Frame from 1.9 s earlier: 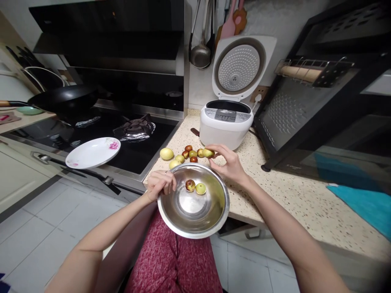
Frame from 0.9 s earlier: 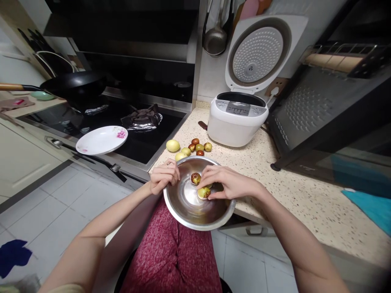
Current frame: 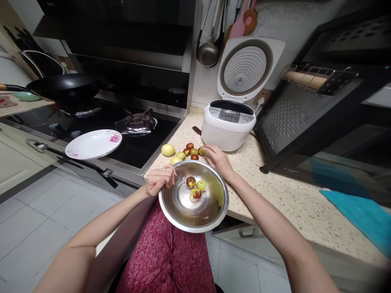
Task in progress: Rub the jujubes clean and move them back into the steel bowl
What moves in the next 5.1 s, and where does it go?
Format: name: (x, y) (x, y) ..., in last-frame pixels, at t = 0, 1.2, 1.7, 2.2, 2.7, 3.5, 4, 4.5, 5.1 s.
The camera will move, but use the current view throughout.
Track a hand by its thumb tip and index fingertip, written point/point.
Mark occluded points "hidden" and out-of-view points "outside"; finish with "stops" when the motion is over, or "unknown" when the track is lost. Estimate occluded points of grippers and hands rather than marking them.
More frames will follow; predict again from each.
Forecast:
red and yellow mottled jujube: (191, 182) (189, 182) (189, 183) (184, 188) (183, 188) (184, 187) (184, 188) (185, 188) (185, 184)
light green jujube: (201, 186) (200, 185) (200, 185) (202, 193) (201, 194) (202, 193) (202, 194) (203, 193) hidden
yellow speckled jujube: (202, 151) (201, 157) (196, 175) (195, 182) (193, 182) (194, 182) (194, 182) (195, 181) (194, 177)
glossy red jujube: (195, 157) (195, 157) (195, 157) (195, 157) (195, 157) (198, 155) (203, 149) (198, 169) (190, 199)
right hand: (206, 155)/(199, 149) (203, 162)/(198, 152) (197, 178)/(188, 175) (196, 186)/(188, 183) (201, 157)/(195, 154) (196, 158)/(195, 153) (205, 153)/(198, 146) (200, 170)/(187, 165) (193, 205)/(182, 204)

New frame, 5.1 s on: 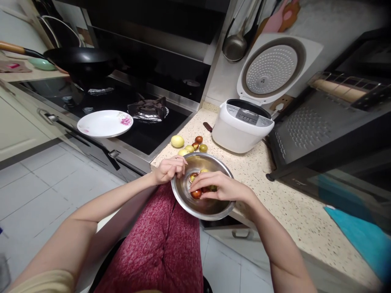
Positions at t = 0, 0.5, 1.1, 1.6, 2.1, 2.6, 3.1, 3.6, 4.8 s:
steel bowl: (203, 186) (203, 185) (203, 186) (202, 186) (204, 186) (206, 186) (209, 183) (209, 172) (211, 172)
red and yellow mottled jujube: (194, 177) (193, 176) (194, 177) (192, 178) (195, 177) (197, 178) (199, 177) (201, 169) (201, 170)
light green jujube: hidden hidden (211, 182) (211, 183) (211, 182) (212, 182) (213, 179) (211, 168) hidden
yellow jujube with red patch: hidden hidden (208, 192) (209, 193) (211, 193) (212, 193) (215, 189) (215, 176) hidden
yellow speckled jujube: (203, 172) (203, 172) (203, 173) (203, 173) (205, 173) (208, 173) (209, 171) (207, 162) (208, 161)
glossy red jujube: (196, 193) (196, 194) (195, 189) (193, 189) (195, 189) (196, 189) (199, 188) (200, 179) (201, 179)
yellow-green jujube: (203, 148) (203, 148) (203, 148) (203, 148) (206, 148) (209, 146) (216, 143) (206, 153) (207, 173)
left hand: (176, 168)/(177, 181) (177, 169)/(178, 181) (177, 168)/(177, 181) (176, 167)/(177, 181) (176, 167)/(178, 180) (177, 168)/(177, 181) (177, 167)/(180, 179) (186, 176)/(190, 176) (182, 173)/(194, 170)
right hand: (199, 199)/(189, 196) (199, 198)/(190, 197) (207, 170)/(200, 169) (208, 150)/(204, 142) (205, 151)/(201, 144) (217, 146)/(211, 134) (220, 155)/(212, 146) (211, 160)/(199, 154) (209, 177)/(201, 172)

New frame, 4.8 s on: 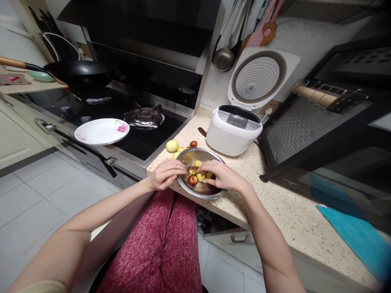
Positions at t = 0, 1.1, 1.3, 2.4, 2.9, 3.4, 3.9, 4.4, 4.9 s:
red and yellow mottled jujube: (192, 172) (193, 168) (193, 168) (193, 168) (193, 168) (193, 168) (193, 168) (193, 168) (197, 165)
glossy red jujube: (192, 181) (193, 176) (193, 176) (193, 176) (193, 176) (193, 176) (193, 176) (193, 176) (196, 173)
large yellow jujube: (181, 150) (181, 150) (181, 150) (178, 150) (176, 144) (186, 159) (191, 164) (207, 174) (205, 179)
left hand: (176, 177)/(188, 174) (177, 163)/(181, 152) (174, 159)/(176, 150) (182, 155)/(184, 149) (181, 150)/(182, 142) (188, 168)/(193, 156) (191, 174)/(195, 158) (187, 178)/(193, 176) (190, 189)/(193, 180)
right hand: (203, 180)/(196, 176) (200, 173)/(198, 168) (201, 169)/(199, 167) (219, 165)/(206, 163) (218, 160)/(206, 161) (205, 162)/(194, 159) (196, 168)/(187, 164) (207, 180)/(202, 173) (203, 185)/(198, 179)

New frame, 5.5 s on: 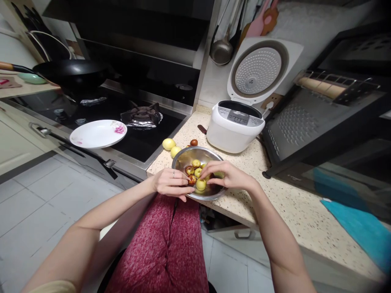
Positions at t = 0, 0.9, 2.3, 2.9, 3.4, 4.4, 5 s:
steel bowl: (199, 173) (200, 174) (201, 173) (200, 174) (200, 173) (201, 182) (201, 191)
red and yellow mottled jujube: (189, 170) (191, 170) (190, 169) (190, 169) (190, 169) (189, 176) (187, 183)
light green jujube: hidden (205, 168) (205, 168) (206, 168) (205, 167) (206, 174) (204, 179)
yellow jujube with red patch: hidden (208, 174) (209, 176) (207, 185) (207, 185) (207, 192) (206, 199)
yellow speckled jujube: (196, 164) (196, 164) (196, 163) (197, 164) (197, 164) (196, 170) (195, 175)
glossy red jujube: (191, 180) (191, 179) (191, 180) (190, 178) (191, 179) (190, 187) (188, 195)
yellow-green jujube: (199, 173) (200, 173) (199, 173) (199, 173) (199, 174) (199, 181) (198, 187)
large yellow jujube: (201, 185) (201, 184) (202, 185) (196, 187) (197, 187) (198, 196) (198, 205)
glossy red jujube: (194, 142) (193, 144) hidden (210, 177) (210, 177) (210, 182) (209, 187)
left hand: (188, 202)/(192, 194) (185, 185)/(191, 178) (182, 182)/(190, 178) (182, 183)/(190, 178) (182, 187)/(191, 180) (186, 216)/(188, 204) (184, 229)/(183, 213)
right hand: (205, 184)/(200, 182) (195, 145)/(190, 140) (212, 169)/(204, 168) (210, 181)/(201, 177) (209, 182)/(200, 176) (216, 152)/(211, 148) (188, 151)/(184, 144)

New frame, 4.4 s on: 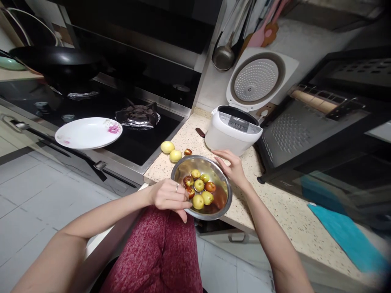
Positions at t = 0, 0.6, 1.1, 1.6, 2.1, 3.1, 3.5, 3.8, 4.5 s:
steel bowl: (201, 188) (200, 197) (200, 196) (208, 191) stops
red and yellow mottled jujube: (188, 181) (186, 188) (187, 188) (195, 184) stops
yellow jujube with red patch: (207, 198) (206, 205) (208, 205) (215, 201) stops
glossy red jujube: (190, 193) (187, 201) (189, 200) (196, 196) stops
large yellow jujube: (198, 202) (197, 211) (198, 210) (206, 205) stops
glossy red jujube: (210, 187) (209, 193) (209, 193) (218, 191) (218, 191) (218, 191) (218, 191) (218, 191) hidden
red-brown mottled jujube: (188, 152) (186, 151) (205, 147) (213, 172) (213, 176) (211, 173) (211, 175) hidden hidden
olive green jujube: hidden (186, 159) (186, 159) hidden hidden (188, 151) (194, 164) (195, 167) (196, 176)
left hand: (186, 224)/(189, 212) (184, 238)/(184, 221) (184, 241)/(184, 222) (189, 167)/(203, 166) (188, 164)/(195, 158) (188, 157)/(194, 149) (191, 172)/(197, 161) (193, 175)/(198, 164) (193, 184)/(191, 172)
right hand: (216, 158)/(211, 153) (187, 154)/(183, 147) (205, 152)/(201, 146) (214, 175)/(206, 171) (213, 177)/(204, 176) (214, 175)/(205, 175) (213, 174)/(206, 173) (210, 176)/(202, 167) (201, 177)/(192, 171)

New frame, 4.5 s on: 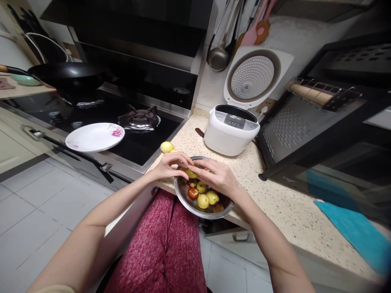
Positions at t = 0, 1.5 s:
left hand: (190, 181)/(188, 170) (184, 176)/(187, 179)

